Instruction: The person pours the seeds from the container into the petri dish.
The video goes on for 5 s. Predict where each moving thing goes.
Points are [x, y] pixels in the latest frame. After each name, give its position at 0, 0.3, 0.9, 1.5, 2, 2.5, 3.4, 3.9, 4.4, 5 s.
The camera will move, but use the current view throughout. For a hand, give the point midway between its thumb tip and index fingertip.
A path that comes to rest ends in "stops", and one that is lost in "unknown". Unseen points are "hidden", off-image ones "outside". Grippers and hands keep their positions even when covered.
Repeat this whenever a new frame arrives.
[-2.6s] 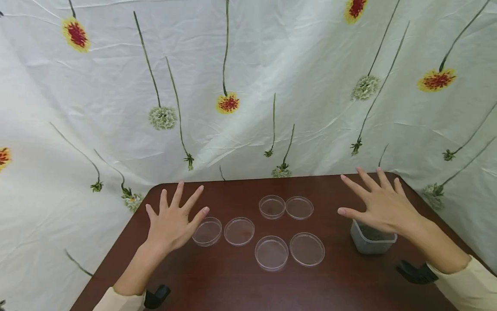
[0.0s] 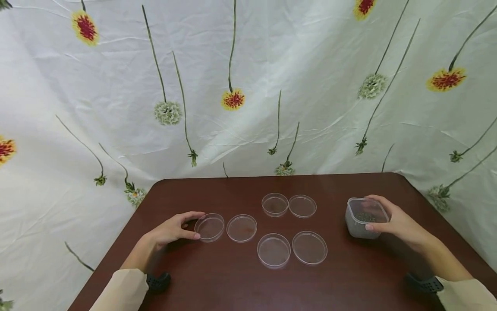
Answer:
clear square plastic seed container: [366, 218] [357, 206] [329, 193] [294, 184] [275, 183] [255, 185] [229, 192] [221, 197] [218, 201] [216, 203]
right hand: [354, 210] [344, 199] [317, 184] [282, 176] [262, 176] [244, 179] [218, 190] [210, 196] [206, 201] [205, 205]

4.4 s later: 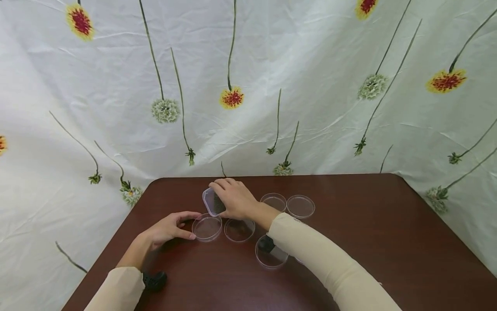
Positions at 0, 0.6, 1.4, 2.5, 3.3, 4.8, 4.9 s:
clear square plastic seed container: [216, 200] [213, 203] [212, 204] [215, 202] [215, 197] [224, 190] [227, 188]
right hand: [204, 200] [203, 204] [201, 205] [203, 202] [204, 194] [212, 180] [215, 178]

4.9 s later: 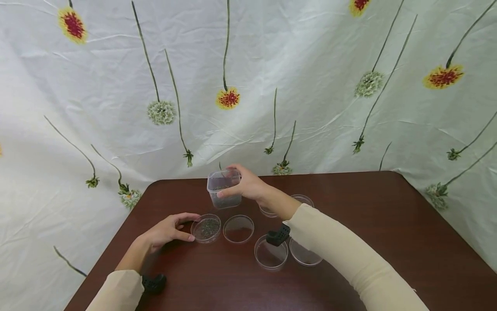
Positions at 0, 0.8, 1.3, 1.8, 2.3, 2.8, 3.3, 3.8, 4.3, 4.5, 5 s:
clear square plastic seed container: [224, 189] [260, 176] [285, 174] [306, 178] [325, 185] [341, 196] [357, 215] stops
right hand: [213, 179] [247, 166] [274, 163] [293, 167] [311, 174] [328, 186] [344, 205] [347, 208] [349, 201] [350, 192] [335, 176]

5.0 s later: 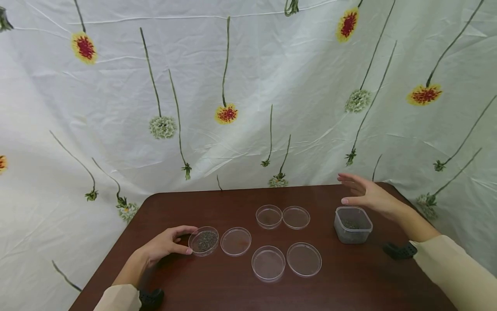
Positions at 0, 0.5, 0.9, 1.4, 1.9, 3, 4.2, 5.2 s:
clear round petri dish lid: [236, 241] [236, 241] [236, 241] [236, 241] [236, 241] [235, 241] [221, 228] [205, 235]
right hand: [329, 186] [309, 185] [292, 188] [263, 198] [236, 211] [226, 239] [206, 226] [194, 233]

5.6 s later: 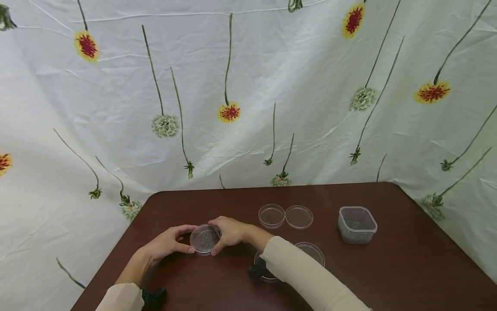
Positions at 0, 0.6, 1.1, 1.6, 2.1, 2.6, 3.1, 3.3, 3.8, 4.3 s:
left hand: [189, 237] [188, 237] [188, 237] [188, 232] [193, 219] [205, 206] [218, 199] [223, 197] [239, 199] [251, 207]
right hand: [200, 236] [199, 236] [201, 235] [206, 227] [214, 213] [235, 198] [256, 189] [263, 187] [284, 184] [313, 188]

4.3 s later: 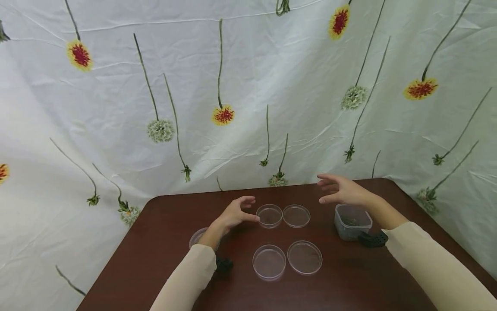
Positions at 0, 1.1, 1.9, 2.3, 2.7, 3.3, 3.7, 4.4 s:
clear square plastic seed container: [353, 222] [353, 221] [351, 219] [340, 205] [325, 196] [301, 189] [287, 188] [275, 193]
left hand: [248, 208] [254, 214] stops
right hand: [308, 187] [343, 213] [341, 211] [330, 198] [314, 189] [288, 186] [276, 187] [265, 193]

